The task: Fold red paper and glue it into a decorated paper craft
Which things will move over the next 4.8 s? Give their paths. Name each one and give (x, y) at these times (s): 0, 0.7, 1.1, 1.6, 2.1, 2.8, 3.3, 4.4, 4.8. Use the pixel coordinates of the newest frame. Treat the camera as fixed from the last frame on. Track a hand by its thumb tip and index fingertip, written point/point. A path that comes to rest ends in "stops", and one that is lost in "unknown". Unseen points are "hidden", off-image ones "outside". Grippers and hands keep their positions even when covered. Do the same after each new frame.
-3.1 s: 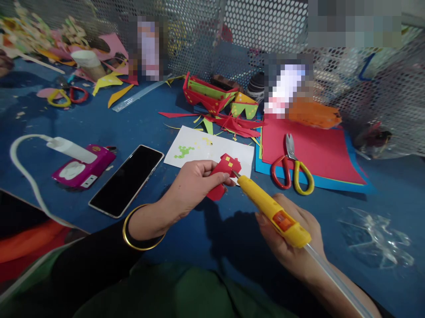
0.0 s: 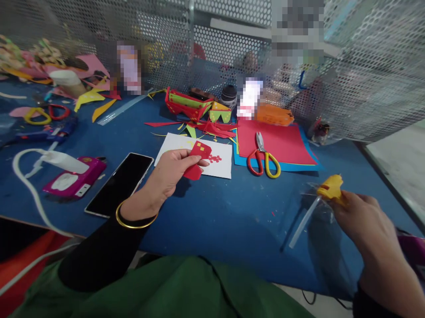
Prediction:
red paper cutout with yellow squares: (198, 158) (169, 138) (168, 137) (171, 139) (173, 140) (173, 140) (175, 140) (167, 137) (170, 138)
left hand: (206, 154)/(204, 159) (175, 135)/(178, 141) (172, 134)/(177, 141) (175, 136)/(180, 143) (178, 135)/(183, 144) (179, 136)/(182, 143) (179, 137)/(182, 143) (172, 132)/(176, 140) (175, 135)/(180, 143)
right hand: (324, 197)/(334, 201) (259, 169)/(253, 166) (196, 166)/(195, 168) (195, 169)/(194, 170) (195, 169)/(195, 170) (200, 187)/(194, 164) (189, 188)/(185, 167) (198, 160)/(196, 160) (197, 161)/(193, 162)

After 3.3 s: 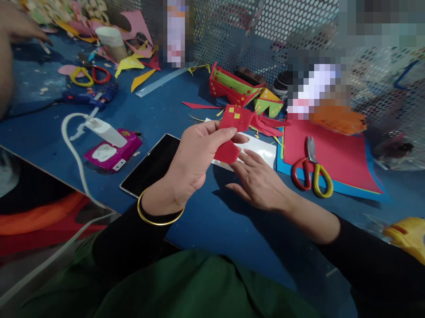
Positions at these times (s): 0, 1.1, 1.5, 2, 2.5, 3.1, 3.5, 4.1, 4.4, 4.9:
red paper cutout with yellow squares: (232, 129) (225, 123) (228, 124) (230, 125) (230, 125) (233, 126) (255, 157) (298, 186) (289, 186) (282, 181)
tiny yellow paper square: hidden (233, 158) hidden hidden hidden (236, 160) (295, 160) (317, 194) (306, 194) (312, 192)
left hand: (241, 126)/(240, 134) (235, 118)/(234, 129) (237, 122)/(237, 134) (241, 124)/(240, 135) (239, 124)/(240, 135) (242, 127)/(241, 136) (272, 156)/(260, 163) (311, 192)/(296, 196) (303, 191)/(287, 196) (288, 178)/(279, 169)
right hand: (224, 185)/(222, 159) (237, 154)/(234, 154) (233, 154)/(228, 155) (232, 154)/(229, 154) (231, 154)/(227, 157) (234, 149)/(234, 151) (298, 163)/(294, 167) (323, 196)/(314, 197) (311, 194)/(305, 198) (316, 192)/(312, 195)

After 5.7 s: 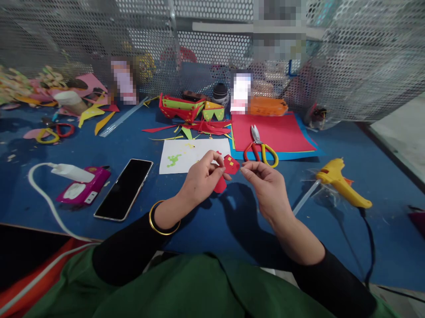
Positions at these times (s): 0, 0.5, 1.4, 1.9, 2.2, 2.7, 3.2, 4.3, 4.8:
tiny yellow paper square: (242, 168) (235, 173) (235, 174) (236, 174) (243, 170) (240, 172) (238, 174) (234, 175) (232, 177)
left hand: (225, 168)/(221, 167) (234, 178)/(233, 179) (235, 175)/(233, 179) (234, 176)/(234, 181) (234, 173)/(233, 178) (226, 173)/(225, 183) (232, 172)/(226, 165) (237, 175)/(234, 180) (233, 174)/(232, 175)
right hand: (240, 168)/(244, 170) (236, 171)/(238, 174) (241, 168)/(242, 170) (238, 172)/(238, 175) (244, 168)/(245, 173) (240, 168)/(242, 175) (239, 169)/(241, 175) (237, 173)/(238, 177) (241, 168)/(246, 165)

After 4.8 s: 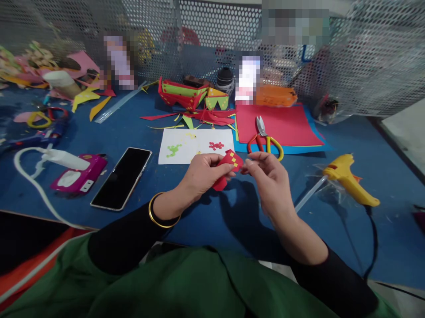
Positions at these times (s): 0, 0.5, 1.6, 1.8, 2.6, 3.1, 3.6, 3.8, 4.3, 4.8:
tiny yellow paper square: (235, 170) (237, 169) (239, 167) (239, 168) (241, 169) (240, 168) (236, 160) (235, 160) (238, 166) (240, 171)
left hand: (237, 166)/(235, 168) (237, 169)/(236, 172) (236, 166)/(235, 172) (236, 166)/(235, 173) (236, 165)/(234, 173) (236, 166)/(235, 173) (232, 154)/(229, 167) (229, 152)/(228, 166) (232, 159)/(231, 172) (234, 161)/(232, 174)
right hand: (245, 160)/(250, 157) (237, 165)/(245, 158) (241, 161)/(244, 159) (238, 165)/(244, 158) (240, 166)/(244, 158) (238, 166)/(244, 159) (270, 147)/(264, 175) (246, 157)/(245, 162) (234, 165)/(239, 170) (241, 159)/(239, 166)

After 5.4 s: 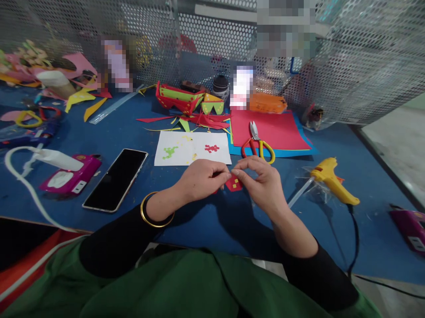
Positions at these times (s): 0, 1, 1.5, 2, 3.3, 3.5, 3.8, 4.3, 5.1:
red paper cutout with yellow squares: (232, 183) (226, 170) (226, 174) (226, 174) (227, 175) (226, 174) (224, 170) (224, 171) (226, 177)
tiny yellow paper square: (234, 186) (232, 173) (232, 177) (232, 177) (234, 178) (233, 176) (231, 172) (231, 172) (232, 180)
left hand: (228, 175)/(225, 187) (226, 164)/(225, 176) (229, 167)/(227, 179) (226, 167)/(226, 178) (229, 167)/(229, 178) (229, 165)/(227, 177) (227, 162)/(227, 172) (227, 164)/(227, 174) (232, 174)/(226, 183)
right hand: (232, 169)/(233, 175) (244, 159)/(243, 160) (236, 168)/(232, 173) (240, 167)/(234, 172) (236, 168)/(235, 173) (236, 169)/(233, 169) (240, 165)/(236, 163) (238, 167)/(234, 169) (235, 171)/(233, 175)

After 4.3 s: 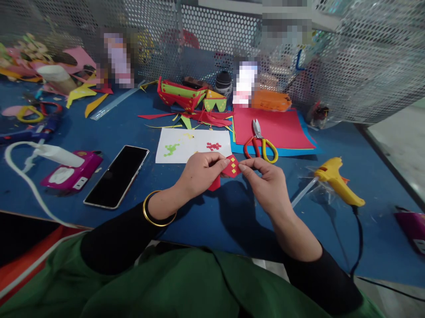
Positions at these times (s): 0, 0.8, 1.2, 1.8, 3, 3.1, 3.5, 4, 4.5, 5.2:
left hand: (229, 162)/(229, 172) (234, 172)/(228, 181) (233, 171)/(230, 179) (233, 172)/(230, 179) (238, 172)/(236, 177) (238, 173)/(236, 178) (235, 171)/(233, 176) (229, 157)/(231, 168) (230, 155)/(232, 164) (232, 160)/(232, 167)
right hand: (240, 165)/(237, 167) (238, 169)/(235, 173) (241, 168)/(235, 170) (240, 170)/(235, 172) (239, 166)/(240, 173) (239, 166)/(241, 172) (244, 162)/(245, 167) (256, 151)/(263, 166) (235, 162)/(236, 170) (236, 164)/(234, 169)

